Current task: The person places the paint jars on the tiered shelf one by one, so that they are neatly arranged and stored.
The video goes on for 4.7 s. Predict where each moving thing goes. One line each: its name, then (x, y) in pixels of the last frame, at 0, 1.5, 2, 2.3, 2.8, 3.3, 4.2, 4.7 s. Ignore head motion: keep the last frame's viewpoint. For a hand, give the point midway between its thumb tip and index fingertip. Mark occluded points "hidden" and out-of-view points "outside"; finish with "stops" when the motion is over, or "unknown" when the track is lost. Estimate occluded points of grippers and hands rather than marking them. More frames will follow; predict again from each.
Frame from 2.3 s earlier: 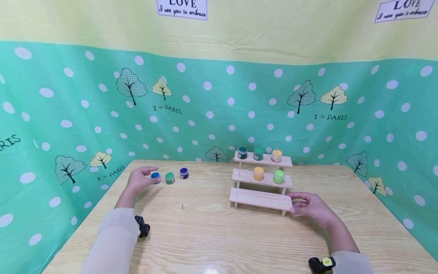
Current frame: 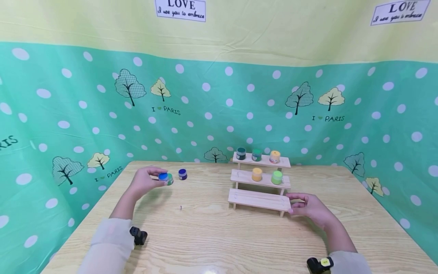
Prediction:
blue paint jar: (164, 179) (184, 176) (195, 175) (202, 175) (215, 177) (224, 176) (232, 175) (239, 174)
left hand: (162, 178) (185, 177) (196, 176) (203, 176) (216, 179) (225, 179) (233, 176) (240, 175)

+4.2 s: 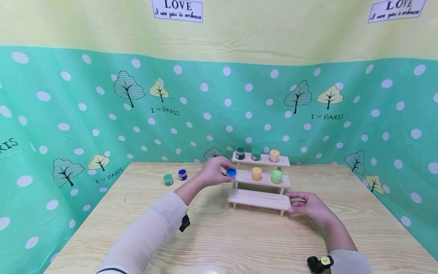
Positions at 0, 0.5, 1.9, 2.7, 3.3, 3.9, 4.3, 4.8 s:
left hand: (232, 176) (239, 175) (227, 174) (216, 181) (202, 182) (186, 182) (176, 181) (167, 180)

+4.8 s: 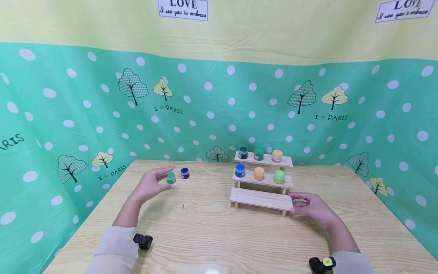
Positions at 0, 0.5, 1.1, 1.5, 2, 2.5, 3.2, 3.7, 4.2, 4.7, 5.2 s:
green paint jar: (171, 178) (171, 178) (171, 178) (171, 178) (170, 179) (173, 177) (183, 176) (188, 177) (197, 179) (206, 182) (219, 185)
left hand: (170, 178) (168, 176) (168, 176) (169, 178) (169, 179) (171, 177) (181, 177) (187, 178) (196, 180) (207, 183) (219, 186)

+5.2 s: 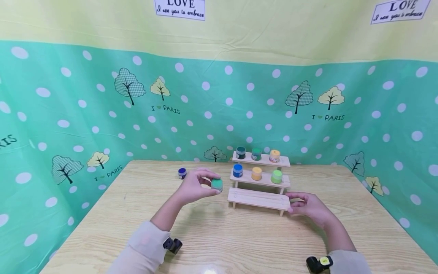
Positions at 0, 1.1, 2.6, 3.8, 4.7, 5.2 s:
green paint jar: (217, 185) (244, 191) (265, 198) stops
left hand: (217, 186) (245, 195) (266, 200) (251, 193) (220, 187) (204, 183)

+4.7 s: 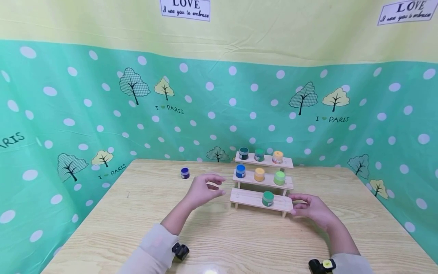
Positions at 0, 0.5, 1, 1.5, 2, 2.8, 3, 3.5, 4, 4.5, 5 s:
purple paint jar: (185, 174) (185, 174) (185, 174) (185, 174) (185, 174) (185, 172) (186, 172) (185, 174) (187, 174) (191, 174) (196, 176)
left hand: (222, 188) (207, 183) (193, 177) (184, 173) (183, 169) (183, 171) (184, 172) (183, 174) (186, 175) (190, 175) (194, 177)

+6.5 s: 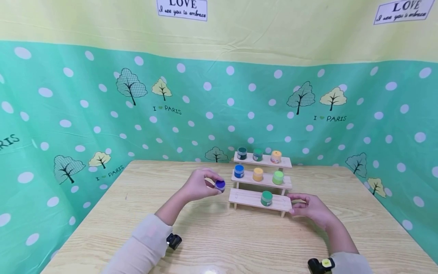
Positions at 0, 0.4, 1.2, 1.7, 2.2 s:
purple paint jar: (220, 186) (231, 191) (245, 195) stops
left hand: (219, 189) (230, 193) (245, 197) stops

